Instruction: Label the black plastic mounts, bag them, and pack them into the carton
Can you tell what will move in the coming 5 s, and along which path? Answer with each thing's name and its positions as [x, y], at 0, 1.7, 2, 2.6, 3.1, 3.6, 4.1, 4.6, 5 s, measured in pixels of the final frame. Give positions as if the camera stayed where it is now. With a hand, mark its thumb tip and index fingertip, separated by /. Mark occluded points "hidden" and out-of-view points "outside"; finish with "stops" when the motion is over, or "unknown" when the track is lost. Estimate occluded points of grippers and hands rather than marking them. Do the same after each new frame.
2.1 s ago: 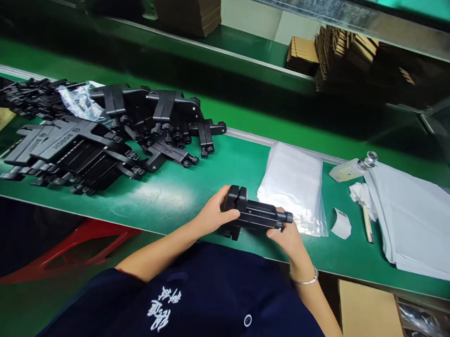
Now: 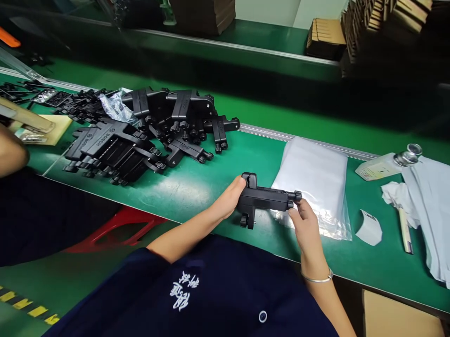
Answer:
black plastic mount: [264, 199] [283, 216] [281, 210] [275, 209] [274, 207] [264, 210] [242, 193] [248, 192] [248, 192]
small white label backing sheet: [369, 228] [369, 228] [369, 228] [369, 228] [369, 228] [369, 228] [366, 229] [292, 213] [293, 223]
left hand: [245, 177]/[253, 183] [279, 194]/[284, 182] [276, 198]/[282, 175] [253, 194]/[261, 186] [253, 188]/[262, 198] [262, 179]/[271, 186] [241, 176]/[237, 170] [302, 210]/[290, 204] [304, 218]/[292, 217]
right hand: [289, 206]/[286, 202] [283, 227]/[287, 205] [304, 215]/[298, 196] [303, 220]/[300, 205] [300, 213]/[297, 206] [263, 229]/[273, 209] [387, 228]/[389, 225] [307, 218]/[305, 209] [299, 218]/[297, 223]

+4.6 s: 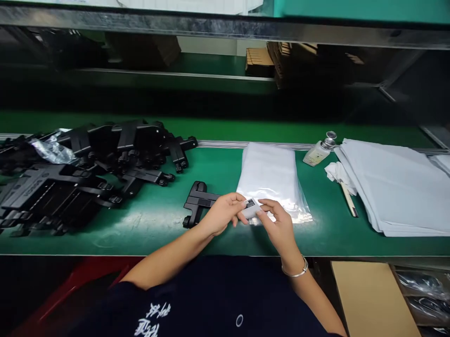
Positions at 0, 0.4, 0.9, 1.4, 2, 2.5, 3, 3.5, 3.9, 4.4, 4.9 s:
black plastic mount: [202, 201] [202, 201] [202, 201] [202, 201] [217, 209] [211, 212] [209, 212] [207, 211] [212, 211] [218, 210] [209, 215]
small white label backing sheet: [252, 210] [255, 218] [256, 216] [262, 209] [312, 209] stops
small black and white label: [250, 203] [252, 210] [255, 212] [273, 189] [250, 200] [221, 215] [220, 214] [220, 215] [219, 215] [217, 216] [214, 217]
left hand: [251, 204]/[246, 202] [254, 211]/[248, 213] [252, 213]/[251, 213] [254, 213]/[257, 196] [204, 202]/[209, 192] [208, 205]/[214, 194] [208, 205]/[213, 194] [207, 208]/[213, 197] [210, 228]/[219, 221] [223, 225]/[230, 216] [187, 212]/[195, 202]
right hand: [260, 210]/[259, 202] [255, 212]/[255, 218] [258, 214]/[257, 217] [268, 212]/[279, 193] [255, 197]/[256, 201] [225, 209]/[226, 214] [225, 208]/[226, 214] [224, 210]/[226, 215] [230, 211]/[228, 197] [231, 214]/[227, 199] [227, 221]/[225, 206]

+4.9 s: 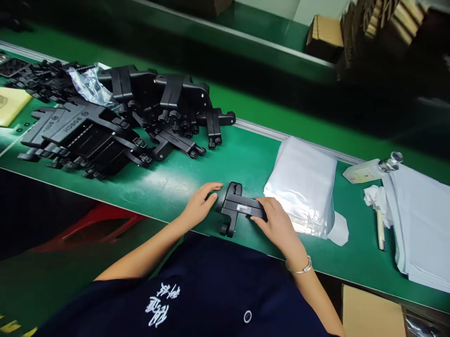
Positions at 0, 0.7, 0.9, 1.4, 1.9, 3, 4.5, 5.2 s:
black plastic mount: [240, 207] [296, 233] [307, 234] [316, 237] [309, 227] [286, 218] [274, 210] [298, 197]
small black and white label: [242, 208] hidden hidden hidden hidden [291, 225] [271, 211] hidden
clear plastic bag: hidden hidden hidden [286, 198] [248, 179] [246, 173] [251, 168] [286, 182]
clear plastic bag: hidden hidden hidden hidden [258, 180] [248, 177] stops
left hand: [216, 194]/[223, 187] [286, 231]/[306, 206] [286, 201]/[299, 184] [283, 180]/[280, 184] [234, 188]/[232, 187] [244, 205]/[244, 195] [259, 203]/[269, 192] [302, 234]/[307, 233]
right hand: [255, 216]/[255, 201] [286, 225]/[292, 211] [299, 226]/[305, 213] [309, 233]/[322, 221] [316, 230]/[329, 220] [296, 229]/[303, 215] [276, 223]/[285, 215] [302, 213]/[305, 204]

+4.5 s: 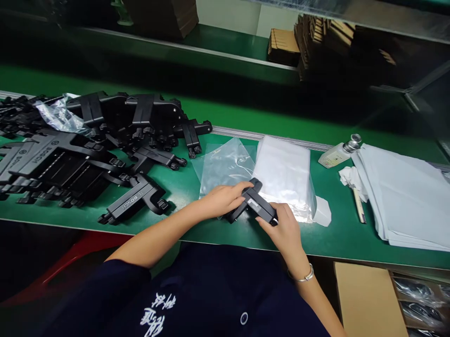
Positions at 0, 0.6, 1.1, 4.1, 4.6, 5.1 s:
black plastic mount: [255, 203] [270, 186] hidden hidden hidden hidden
black plastic mount: [136, 199] [136, 199] [136, 199] [149, 192] [167, 187] [184, 183]
small white label backing sheet: [323, 212] [323, 212] [323, 212] [323, 212] [325, 213] [241, 217]
clear plastic bag: [228, 168] [260, 175] [275, 218] hidden hidden hidden
left hand: [240, 199]/[249, 188] [280, 218]/[286, 217] [276, 227]/[295, 221] [139, 201]/[136, 185] unknown
right hand: [259, 215]/[267, 206] [280, 200]/[283, 192] unknown

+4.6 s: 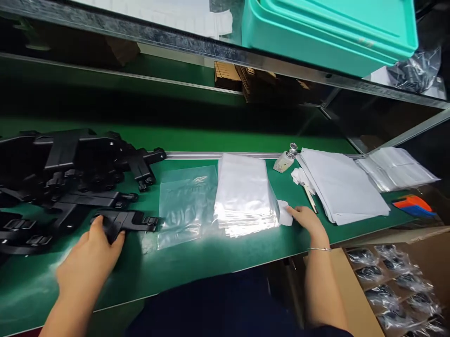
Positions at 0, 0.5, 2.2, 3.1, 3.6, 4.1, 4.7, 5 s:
black plastic mount: [110, 234] [133, 222] stops
small white label backing sheet: [285, 213] [196, 253] hidden hidden hidden hidden hidden hidden
long strip of labels: hidden hidden hidden hidden hidden [130, 10] [230, 14] [213, 38]
right hand: [285, 205]/[293, 216] [212, 237]/[215, 234] outside/[40, 272] outside outside outside outside outside

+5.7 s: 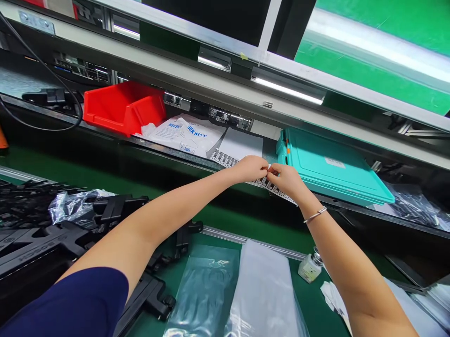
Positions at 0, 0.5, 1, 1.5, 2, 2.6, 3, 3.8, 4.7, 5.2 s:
long strip of labels: [252, 175] [252, 172] [243, 163] [242, 163] [235, 173] [235, 176] [235, 176] [242, 172] [247, 164] [260, 171]
short piece of label strip: hidden hidden [280, 187] [292, 202] [277, 224] [264, 274] [242, 244] [195, 320] hidden hidden
left hand: [263, 172]/[261, 177] [263, 165]/[260, 171] [254, 153]/[252, 159] [270, 160]/[272, 162] [264, 204]/[258, 209] [255, 278]/[252, 276] [235, 246]/[229, 252] [233, 155]/[240, 157] [244, 151]/[240, 154] [225, 138]/[228, 136]
right hand: [269, 175]/[271, 179] [269, 169]/[270, 173] [279, 170]/[281, 178] [287, 187]/[290, 195] [278, 235]/[279, 236] [268, 271]/[268, 277] [257, 196]/[253, 193] [239, 162]/[240, 164] [247, 153]/[249, 158] [258, 156]/[258, 161]

